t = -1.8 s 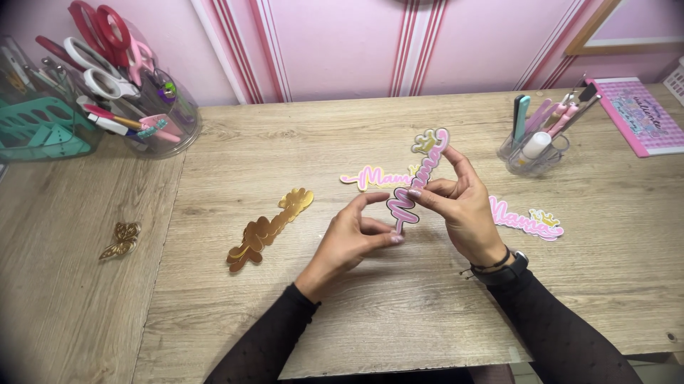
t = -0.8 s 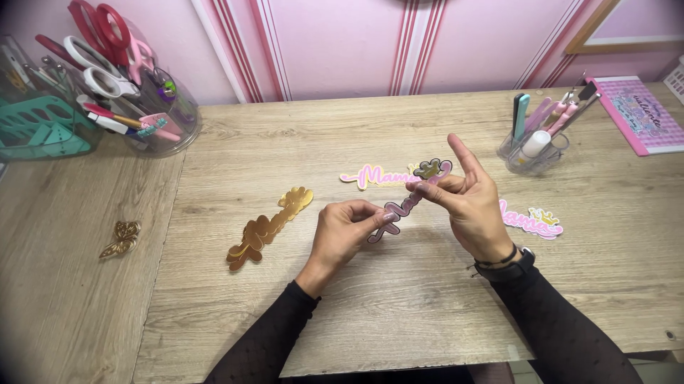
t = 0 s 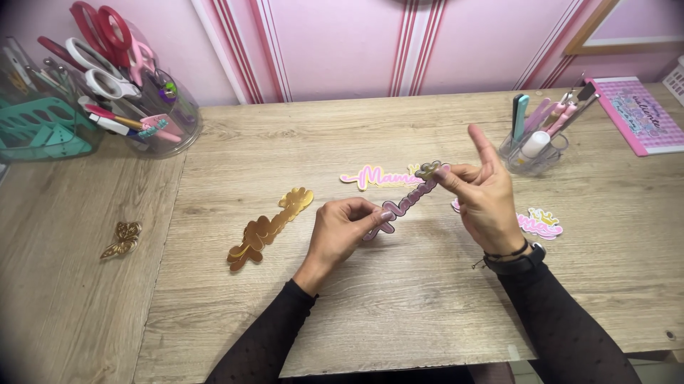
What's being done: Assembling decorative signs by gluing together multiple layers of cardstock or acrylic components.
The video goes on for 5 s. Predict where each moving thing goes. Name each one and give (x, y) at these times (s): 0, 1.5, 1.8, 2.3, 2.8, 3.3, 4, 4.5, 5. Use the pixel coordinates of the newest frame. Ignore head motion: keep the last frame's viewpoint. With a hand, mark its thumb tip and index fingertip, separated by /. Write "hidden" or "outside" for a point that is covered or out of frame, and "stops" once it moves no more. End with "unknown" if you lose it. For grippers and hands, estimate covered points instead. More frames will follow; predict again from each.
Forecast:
pink Mama sign with gold backing: (409, 199) (390, 205) (389, 207) (388, 207) (398, 187) (397, 185) (383, 196) (402, 171) (393, 170)
left hand: (391, 215)/(388, 215) (364, 201)/(362, 185) (366, 205)/(362, 185) (366, 203)/(361, 182) (369, 194)/(344, 162) (368, 193)/(340, 158) (370, 193)/(342, 162) (357, 177)/(323, 157) (432, 251)/(412, 254)
right hand: (435, 171)/(471, 128) (402, 217)/(398, 182) (394, 222)/(391, 195) (395, 219)/(393, 199) (407, 196)/(411, 180) (403, 195)/(408, 181) (392, 205)/(397, 193) (412, 176)/(416, 164) (404, 176)/(405, 164)

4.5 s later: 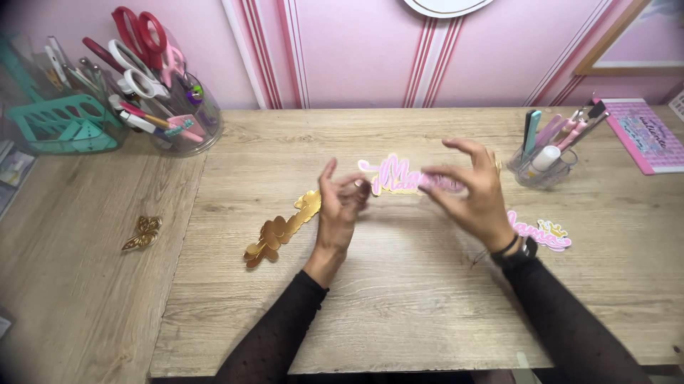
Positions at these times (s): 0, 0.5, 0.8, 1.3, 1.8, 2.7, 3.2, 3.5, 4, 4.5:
gold mirror backing cutout: (284, 228) (284, 228) (284, 228) (286, 210) (314, 206) (329, 229) (410, 285) stops
pink Mama cutout with white back: (530, 231) (530, 231) (530, 231) (530, 231) (573, 203) (550, 228) (472, 233) (470, 231) (471, 224) (463, 206)
left hand: (371, 181)/(335, 162) (440, 257)/(420, 259) (412, 247)/(407, 239) (284, 226)/(271, 207) (293, 224)/(287, 215) (303, 230)/(310, 227) (359, 263)/(347, 233) (237, 324)/(239, 297) (433, 254)/(436, 250) (409, 228)/(416, 217)
right hand: (422, 182)/(426, 171) (412, 183)/(414, 172) (419, 190)/(417, 165) (518, 219)/(519, 197) (513, 221)/(517, 201) (526, 217)/(522, 206) (440, 218)/(435, 212) (437, 222)/(429, 213) (423, 225)/(412, 206) (541, 138)/(582, 134)

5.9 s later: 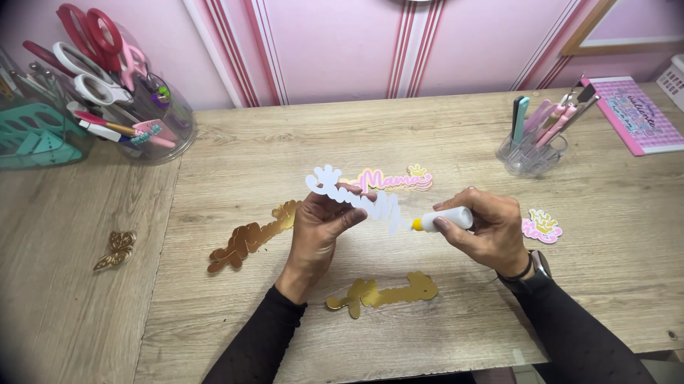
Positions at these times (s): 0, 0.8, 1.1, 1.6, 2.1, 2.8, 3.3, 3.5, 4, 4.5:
pink Mama cutout with white back: (358, 199) (357, 199) (360, 201) (361, 202) (364, 203) (368, 208) (368, 208) (370, 209) stops
white glue bottle with yellow tip: (444, 220) (441, 221) (438, 221) (427, 232) (435, 220) (438, 209) (433, 212) (433, 210) (423, 224) (417, 221)
left hand: (370, 211)/(358, 190) (372, 213)/(360, 191) (375, 214)/(364, 192) (375, 214)/(366, 193) (378, 217)/(369, 195) (386, 223)/(377, 199) (389, 224)/(378, 200) (389, 225)/(381, 202) (391, 228)/(383, 202) (395, 232)/(384, 204)
right hand: (435, 217)/(439, 213) (433, 218)/(437, 214) (431, 219)/(434, 214) (421, 233)/(424, 223) (431, 222)/(434, 216) (436, 209)/(441, 201) (431, 213)/(437, 205) (431, 211)/(439, 202) (419, 227)/(423, 217) (414, 225)/(417, 215)

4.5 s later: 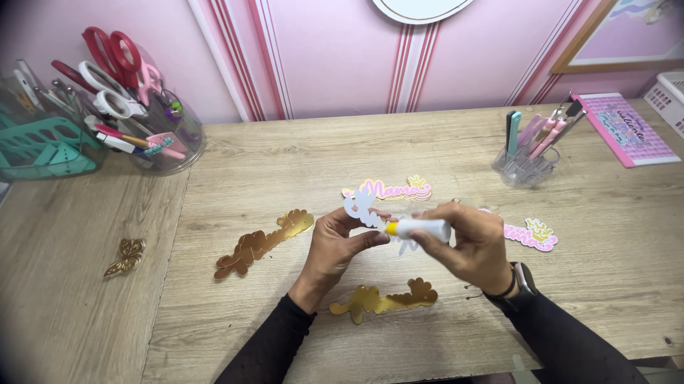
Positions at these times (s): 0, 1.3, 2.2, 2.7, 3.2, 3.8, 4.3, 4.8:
pink Mama cutout with white back: (375, 220) (378, 228) (378, 229) (377, 231) (371, 218) (386, 227) (391, 244) (391, 244)
pink Mama cutout with white back: (518, 233) (518, 233) (518, 233) (518, 233) (518, 233) (518, 233) (518, 233) (515, 217)
white glue bottle with yellow tip: (418, 229) (407, 208) (394, 217) (392, 215) (401, 219) (500, 178) (507, 202) (519, 203)
left hand: (396, 240)/(385, 213) (399, 246)/(393, 219) (399, 246)/(392, 218) (397, 245)/(391, 216) (395, 244)/(388, 219) (391, 243)/(382, 219) (367, 216)/(340, 221) (382, 227)/(369, 220)
right hand: (415, 233)/(418, 223) (400, 207)/(406, 200) (383, 218)/(389, 207) (377, 214)/(383, 207) (388, 217)/(393, 210) (496, 179)/(499, 164) (500, 241)/(498, 198) (504, 234)/(508, 194)

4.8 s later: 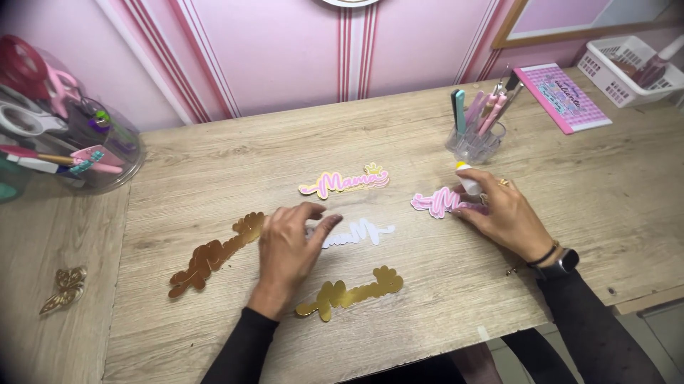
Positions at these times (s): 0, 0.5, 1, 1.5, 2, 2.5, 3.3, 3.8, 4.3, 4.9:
pink Mama cutout with white back: (449, 203) (362, 249) (301, 248) (278, 238) (277, 226) (287, 221) (289, 219) (288, 222) (285, 224) (280, 232)
white glue bottle with yellow tip: (468, 179) (403, 159) (369, 166) (407, 172) (442, 162) (414, 201) (408, 206) (398, 210) (387, 220) (391, 205)
left hand: (336, 220)/(323, 213) (352, 233)/(359, 221) (344, 235)/(334, 206) (319, 217)/(322, 202) (325, 219)/(324, 194) (326, 219)/(316, 201) (324, 218)/(312, 198) (327, 220)/(315, 200) (329, 221)/(316, 200) (333, 223)/(321, 200)
right hand: (458, 211)/(458, 172) (414, 222)/(416, 145) (365, 225)/(381, 149) (387, 206)/(388, 180) (439, 162)/(440, 150) (407, 201)/(412, 194) (400, 207)/(406, 203) (389, 210)/(395, 207) (382, 222)/(387, 217) (387, 207)/(394, 202)

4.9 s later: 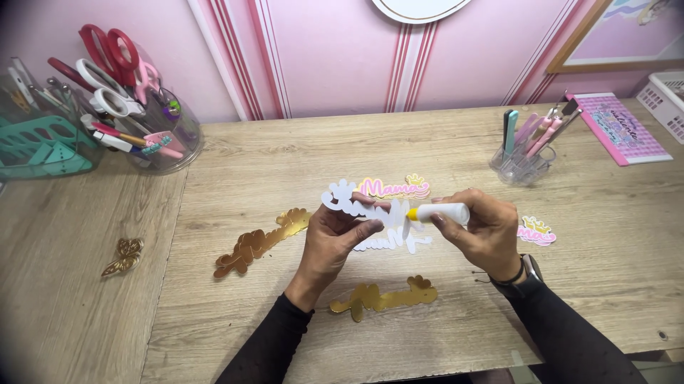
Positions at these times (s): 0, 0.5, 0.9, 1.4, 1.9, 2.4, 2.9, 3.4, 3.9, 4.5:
pink Mama cutout with white back: (372, 210) (371, 210) (370, 212) (371, 212) (369, 213) (369, 215) (373, 215) (369, 212) (383, 222) (383, 221)
white glue bottle with yellow tip: (439, 213) (429, 220) (430, 212) (427, 206) (418, 223) (411, 219) (407, 210) (396, 217) (400, 195) (394, 201)
left hand: (383, 223)/(373, 200) (384, 224)/(374, 201) (382, 225)/(373, 203) (383, 225)/(375, 201) (384, 227)/(376, 202) (387, 232)/(380, 206) (385, 234)/(381, 207) (388, 235)/(382, 209) (393, 238)/(388, 213) (390, 238)/(386, 214)
right hand: (435, 215)/(442, 210) (423, 223)/(431, 214) (424, 215)/(432, 208) (424, 208)/(432, 203) (412, 226)/(417, 220) (406, 218)/(410, 211) (401, 212)/(406, 205) (386, 221)/(393, 210) (390, 199)/(397, 188) (384, 203)/(392, 194)

